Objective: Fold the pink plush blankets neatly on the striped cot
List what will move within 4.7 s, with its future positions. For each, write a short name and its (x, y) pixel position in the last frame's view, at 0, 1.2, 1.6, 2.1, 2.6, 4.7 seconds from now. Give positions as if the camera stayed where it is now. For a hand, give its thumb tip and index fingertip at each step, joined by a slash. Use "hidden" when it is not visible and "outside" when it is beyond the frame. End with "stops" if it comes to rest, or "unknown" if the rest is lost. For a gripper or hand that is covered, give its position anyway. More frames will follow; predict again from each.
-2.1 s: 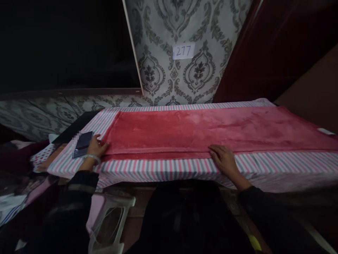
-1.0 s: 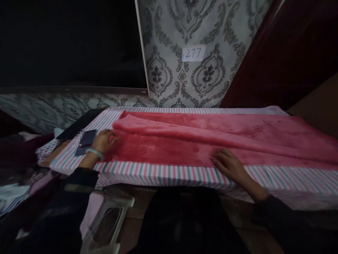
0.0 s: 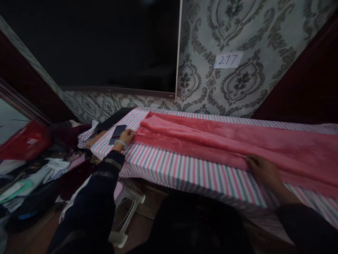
pink plush blanket: (238, 143) (240, 145) (238, 145) (239, 146) (237, 145) (228, 145)
left hand: (136, 133)/(134, 134) (141, 141)/(143, 140) (141, 142)/(144, 141) (156, 147)/(159, 142) (168, 153)/(173, 145) (151, 116)/(151, 114)
right hand: (245, 157)/(242, 159) (233, 166)/(227, 159) (220, 160)/(214, 157) (207, 158)/(204, 154) (200, 159)/(197, 152) (223, 172)/(219, 160)

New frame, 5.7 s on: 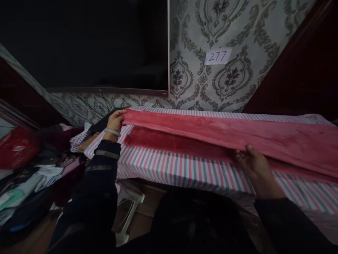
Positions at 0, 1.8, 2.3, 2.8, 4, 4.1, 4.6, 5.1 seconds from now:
pink plush blanket: (227, 135) (219, 136) (227, 136) (232, 143) (193, 126) (193, 125) (193, 123) (224, 135)
right hand: (241, 147)/(245, 149) (230, 162)/(227, 151) (244, 159)/(237, 149) (220, 164)/(214, 153) (147, 120)/(140, 119) (146, 122)/(140, 123) (144, 113)/(141, 112) (143, 126)/(141, 121)

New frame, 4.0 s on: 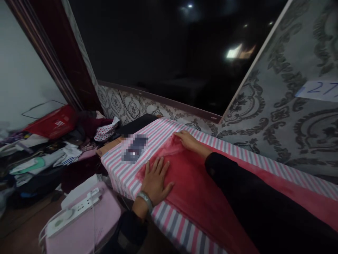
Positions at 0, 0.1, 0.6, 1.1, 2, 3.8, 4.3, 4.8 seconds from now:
pink plush blanket: (254, 178) (253, 176) (254, 173) (337, 239) stops
left hand: (172, 182)/(169, 162) (172, 182)/(169, 162) (172, 184)/(170, 164) (175, 186)/(170, 166) (168, 175)/(166, 160) unknown
right hand: (180, 139)/(172, 134) (177, 141)/(170, 138) (179, 129)/(175, 125) (172, 144)/(171, 136) (218, 170)/(216, 159) outside outside outside

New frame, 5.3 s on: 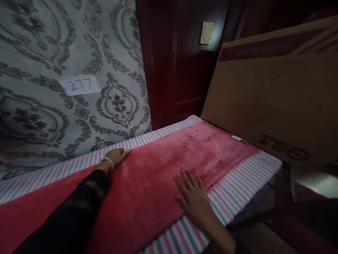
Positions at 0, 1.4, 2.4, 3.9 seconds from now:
left hand: (129, 151)/(124, 156) (153, 151)/(151, 143) (154, 151)/(151, 143) outside/(121, 225)
right hand: (175, 194)/(173, 177) (217, 138)/(216, 133) (197, 128)/(198, 124) (174, 212)/(169, 190)

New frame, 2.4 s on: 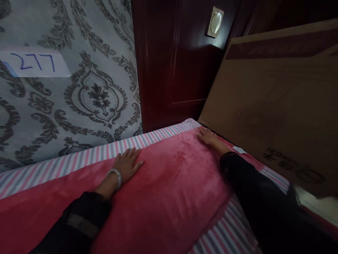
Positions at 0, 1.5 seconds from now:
left hand: (142, 161)/(139, 150) outside
right hand: (195, 135)/(196, 130) outside/(157, 225)

